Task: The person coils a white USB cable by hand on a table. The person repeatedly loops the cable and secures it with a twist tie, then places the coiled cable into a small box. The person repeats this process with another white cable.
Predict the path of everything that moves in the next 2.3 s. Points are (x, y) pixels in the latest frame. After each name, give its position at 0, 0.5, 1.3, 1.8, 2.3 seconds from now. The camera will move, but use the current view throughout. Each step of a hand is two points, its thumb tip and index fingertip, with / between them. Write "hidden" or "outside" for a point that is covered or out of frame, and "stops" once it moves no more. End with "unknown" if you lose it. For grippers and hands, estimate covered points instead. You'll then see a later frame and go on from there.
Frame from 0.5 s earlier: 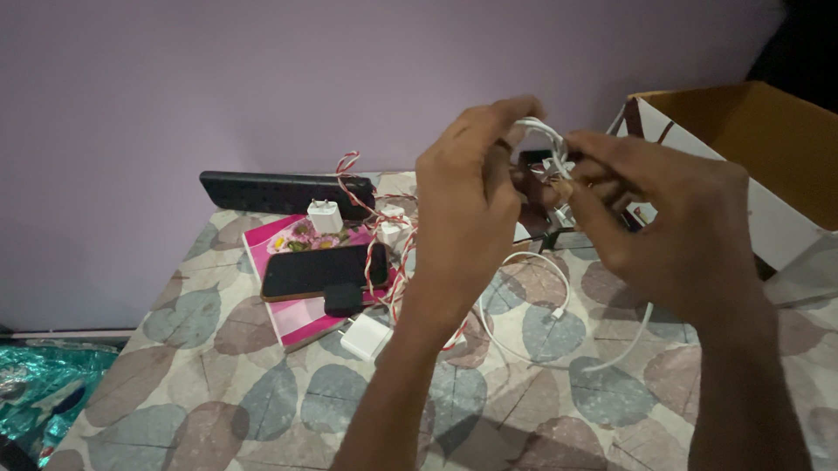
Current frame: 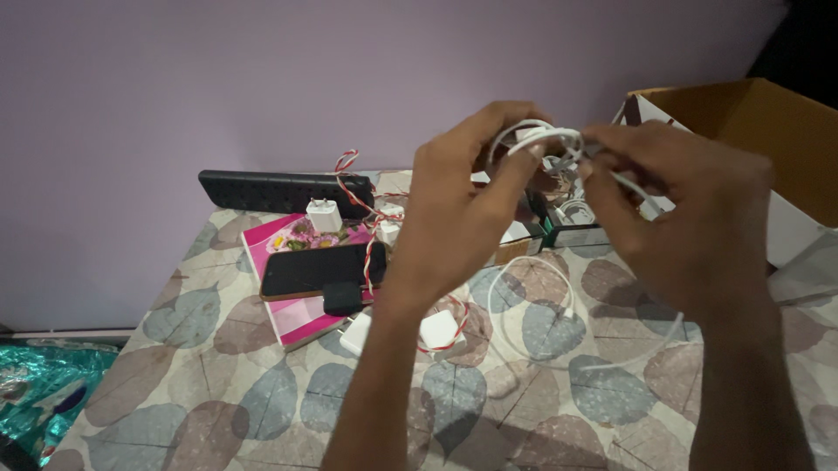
white USB cable: (540, 144) (536, 150) (553, 150) (549, 161) (538, 144)
left hand: (533, 145)/(548, 126) (512, 143)/(534, 129) (535, 144)/(550, 116) (542, 144)/(544, 155) (520, 123)/(538, 122)
right hand: (593, 166)/(590, 133) (599, 145)/(608, 141) (610, 140)/(587, 127) (595, 147)/(586, 137) (557, 162)/(577, 121)

